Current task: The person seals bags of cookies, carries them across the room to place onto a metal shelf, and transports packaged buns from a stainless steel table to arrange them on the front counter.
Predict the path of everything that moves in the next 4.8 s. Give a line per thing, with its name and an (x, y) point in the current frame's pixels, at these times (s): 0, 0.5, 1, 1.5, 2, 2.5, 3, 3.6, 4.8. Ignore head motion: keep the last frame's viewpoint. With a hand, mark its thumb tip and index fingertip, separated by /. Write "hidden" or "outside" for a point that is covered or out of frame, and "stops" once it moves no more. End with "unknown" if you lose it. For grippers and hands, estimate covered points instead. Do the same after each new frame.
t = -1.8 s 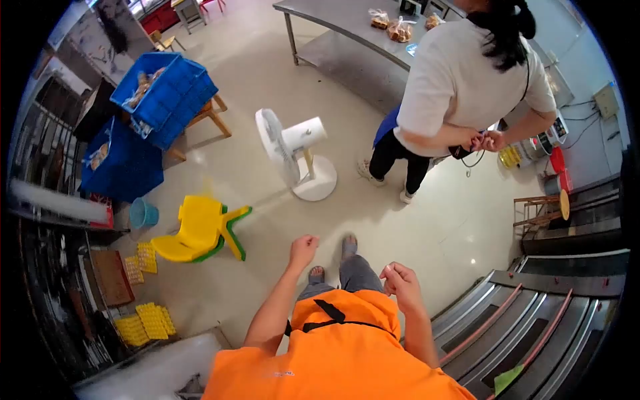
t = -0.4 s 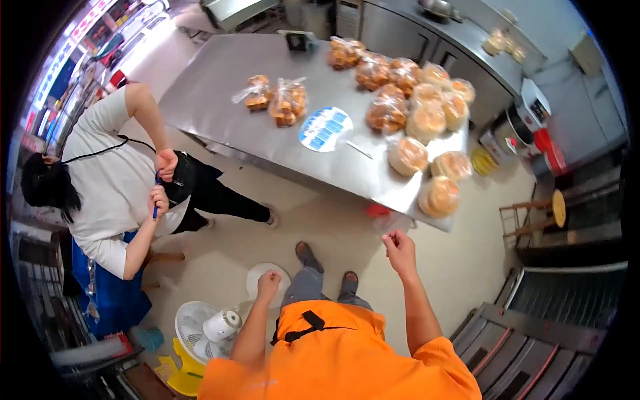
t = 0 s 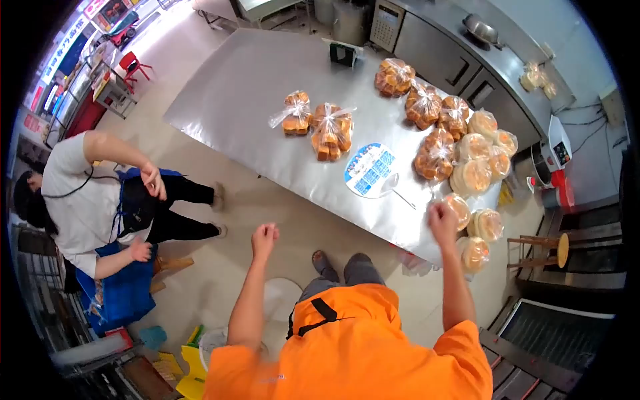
small clear bag of cookies: (296, 113) (296, 113) (297, 109) (296, 108) (300, 122) (300, 122) (300, 122) (301, 123) (293, 165)
large clear bag of cookies: (331, 131) (331, 131) (331, 131) (331, 131) (331, 134) (332, 132) (328, 134) (330, 135) (280, 124)
large clear bag of cookies: (435, 155) (435, 156) (437, 157) (436, 156) (433, 154) (434, 154) (435, 156) (434, 155) (339, 142)
left hand: (272, 225)/(274, 228) (283, 131)/(262, 125) (282, 100)/(273, 95) (294, 100)/(296, 98) (345, 128)/(343, 114) (345, 113)/(335, 97) (342, 113)/(339, 106) (343, 112)/(340, 109) (310, 117)/(315, 116)
right hand: (432, 210)/(434, 208) (429, 145)/(434, 135) (444, 146)/(447, 143) (443, 143)/(445, 142) (436, 144)/(438, 140) (435, 141)/(432, 141) (439, 144)/(434, 142) (439, 147)/(438, 146) (320, 106)/(317, 102)

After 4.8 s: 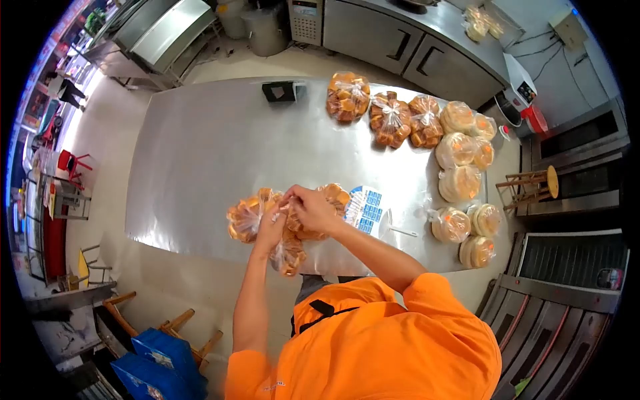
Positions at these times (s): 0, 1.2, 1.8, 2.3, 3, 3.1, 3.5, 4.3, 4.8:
small clear bag of cookies: (288, 256) (282, 234) hidden hidden hidden hidden hidden hidden hidden
large clear bag of cookies: (252, 216) (233, 240) (258, 230) (256, 229) (255, 227) (254, 227) (252, 231) (192, 289) (113, 322)
large clear bag of cookies: (322, 210) (235, 189) (272, 180) (280, 181) (277, 179) (277, 179) (272, 180) (201, 237) (101, 293)
large clear bag of cookies: (390, 120) (364, 156) (318, 211) (324, 213) (324, 214) (324, 214) (323, 215) (272, 271) (149, 308)
large clear bag of cookies: (425, 121) (425, 121) (425, 121) (427, 120) (421, 119) (412, 123) (352, 140) (367, 183) (199, 263)
large clear bag of cookies: (348, 97) (348, 97) (348, 97) (348, 97) (348, 97) (348, 97) (346, 95) (359, 120) (177, 205)
left hand: (285, 208)/(288, 201) (246, 198)/(257, 196) (295, 202)/(305, 203) (290, 212)/(293, 223) (286, 211)/(291, 220) (287, 211)/(291, 221) (289, 215)/(299, 219) (195, 257)/(207, 262) (107, 303)/(115, 305)
right hand: (294, 201)/(288, 196) (381, 136)/(383, 146) (285, 212)/(291, 211) (407, 121)/(406, 113) (418, 98)/(418, 100) (403, 97)/(407, 98) (328, 90)/(331, 82) (358, 111)/(360, 102) (142, 213)/(150, 224)

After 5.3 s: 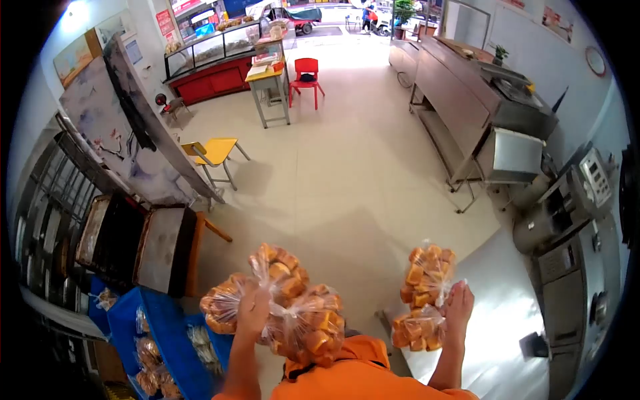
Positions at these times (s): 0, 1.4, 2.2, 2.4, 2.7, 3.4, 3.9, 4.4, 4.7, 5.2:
large clear bag of cookies: (228, 304) (294, 85) (342, 43) (349, 44) (366, 39) (398, 47) stops
large clear bag of cookies: (278, 273) (317, 73) (361, 43) (368, 44) (383, 41) (408, 51) (411, 57) (408, 52) stops
large clear bag of cookies: (307, 324) (329, 84) (366, 48) (372, 50) (382, 44) (396, 50) (403, 56) (403, 57) (408, 56) (410, 51)
large clear bag of cookies: (419, 329) (364, 73) (390, 39) (396, 39) (406, 43) (423, 47) stops
large clear bag of cookies: (428, 275) (374, 72) (393, 43) (399, 41) (407, 44) (416, 47) stops
left hand: (262, 295)/(266, 304) (315, 47)/(316, 52) (362, 25)/(361, 26) (368, 28)/(369, 28) (384, 24)/(382, 25) (406, 33)/(404, 35) (409, 41)/(407, 43) (406, 34)/(406, 35) stops
right hand: (464, 280)/(454, 294) (377, 65)/(381, 67) (396, 37)/(396, 39) (401, 37)/(402, 38) (410, 41)/(411, 41) (418, 44)/(419, 45) (405, 39)/(408, 39) (408, 43)/(410, 44) (412, 42)/(414, 43) (405, 37)/(408, 37)

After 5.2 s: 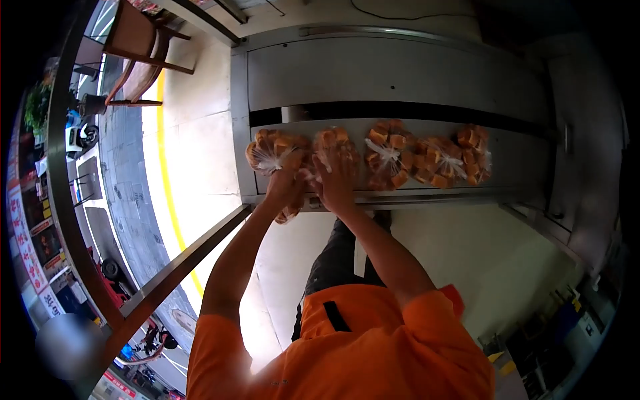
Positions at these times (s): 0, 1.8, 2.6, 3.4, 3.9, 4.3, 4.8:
small clear bag of cookies: (289, 207) hidden (221, 167) (221, 167) (221, 167) hidden hidden
large clear bag of cookies: (275, 154) hidden (220, 132) (220, 132) (220, 132) hidden hidden
large clear bag of cookies: (335, 154) hidden (261, 142) (261, 142) (261, 142) (261, 142) hidden
large clear bag of cookies: (473, 154) (473, 154) (473, 154) (401, 119) (407, 126) (407, 126) hidden
left hand: (306, 173)/(303, 158) (429, 262)/(419, 255) (438, 297)/(434, 294) (330, 302)/(335, 304) (324, 285)/(325, 285) (360, 261)/(358, 265) (478, 249)/(475, 246)
right hand: (319, 179)/(319, 159) (435, 341)/(434, 339) (452, 313)/(453, 312) (405, 148)/(394, 131) (413, 184)/(412, 176) (436, 310)/(438, 305) (463, 321)/(462, 319)

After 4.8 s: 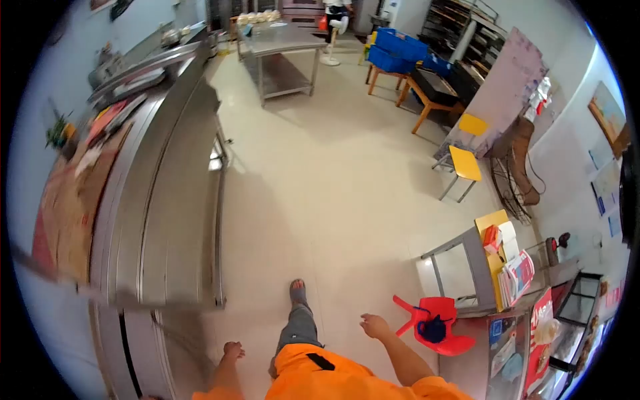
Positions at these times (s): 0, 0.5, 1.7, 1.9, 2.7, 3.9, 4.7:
left hand: (242, 341)/(242, 344) (292, 175)/(292, 180) (340, 52)/(338, 55) (345, 38)/(342, 40) (312, 15)/(312, 17) (269, 14)/(268, 14) (261, 14)/(260, 15)
right hand: (362, 325)/(363, 320) (371, 290)/(374, 293) (383, 100)/(383, 102) (376, 68)/(375, 69) (333, 30)/(332, 31) (269, 11)/(266, 10) (268, 13)/(269, 13)

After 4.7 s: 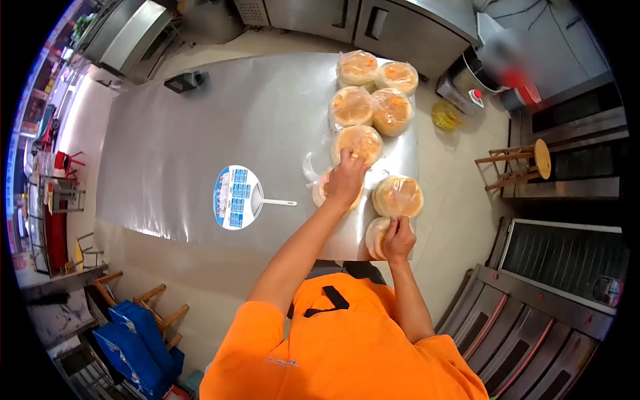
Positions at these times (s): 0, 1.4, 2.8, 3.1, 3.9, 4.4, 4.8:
pair of bags of round buns: (346, 167) (250, 260) hidden (121, 318) (61, 252) (48, 206) (45, 170)
bunch of bags of round buns: (392, 215) (347, 176) hidden (117, 224) (58, 203) (51, 171) (49, 142)
left hand: (367, 170)/(363, 160) (245, 254)/(245, 253) unknown
right hand: (393, 219)/(396, 221) (355, 166)/(355, 163) unknown

